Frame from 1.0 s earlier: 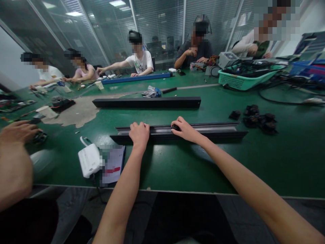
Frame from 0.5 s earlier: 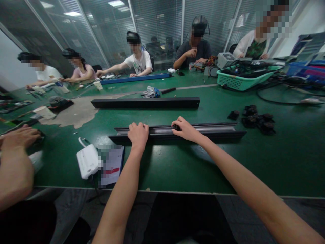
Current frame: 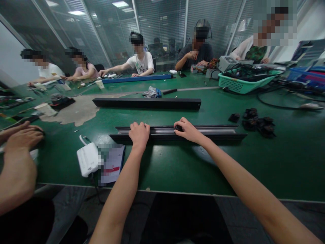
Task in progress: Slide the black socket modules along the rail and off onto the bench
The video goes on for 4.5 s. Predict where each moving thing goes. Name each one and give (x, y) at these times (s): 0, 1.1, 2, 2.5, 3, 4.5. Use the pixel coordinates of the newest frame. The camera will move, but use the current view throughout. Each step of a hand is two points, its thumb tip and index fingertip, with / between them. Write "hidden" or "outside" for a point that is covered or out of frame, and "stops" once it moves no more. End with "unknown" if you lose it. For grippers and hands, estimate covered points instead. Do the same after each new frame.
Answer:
black socket module: (179, 128) (181, 127) (182, 128) (185, 128) (185, 128) (189, 128)
right hand: (175, 131)/(174, 129) (178, 131)/(176, 129) (179, 132)/(177, 129) (182, 131)/(180, 129) (182, 131)/(180, 129) (186, 131)/(184, 129)

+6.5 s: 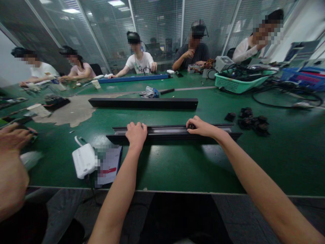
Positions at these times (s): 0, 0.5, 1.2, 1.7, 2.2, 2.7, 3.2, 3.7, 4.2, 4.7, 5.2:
black socket module: (191, 126) (192, 128) (194, 127) (197, 127) (197, 127) (197, 127) (197, 127) (197, 127) (199, 126) (201, 126) (204, 126)
right hand: (189, 131)/(187, 128) (189, 131)/(187, 128) (190, 131)/(188, 129) (193, 130)/(191, 128) (193, 130)/(191, 128) (194, 131)/(191, 128) (193, 131)/(191, 129) (194, 131)/(192, 128) (195, 131)/(193, 128) (198, 130)/(196, 128) (200, 130)/(198, 128)

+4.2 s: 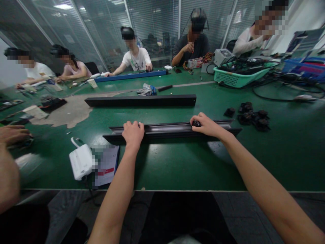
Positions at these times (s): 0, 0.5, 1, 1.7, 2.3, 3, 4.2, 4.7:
black socket module: (197, 123) (199, 123) (202, 124) (202, 124) (201, 123) (203, 122) (206, 122) (207, 121)
right hand: (193, 128)/(191, 126) (196, 128)/(194, 125) (198, 128)/(196, 125) (197, 125)/(197, 124) (198, 122)/(199, 123) (200, 121)/(201, 122) (203, 122)/(205, 121) (204, 122)/(206, 121)

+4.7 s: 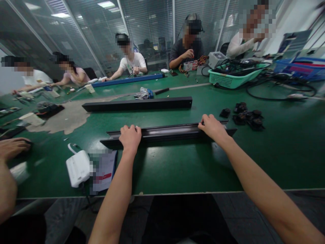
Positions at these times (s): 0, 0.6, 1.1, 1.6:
right hand: (200, 124)/(202, 122) (201, 123)/(204, 123) (204, 123)/(207, 121) (205, 122)/(211, 121)

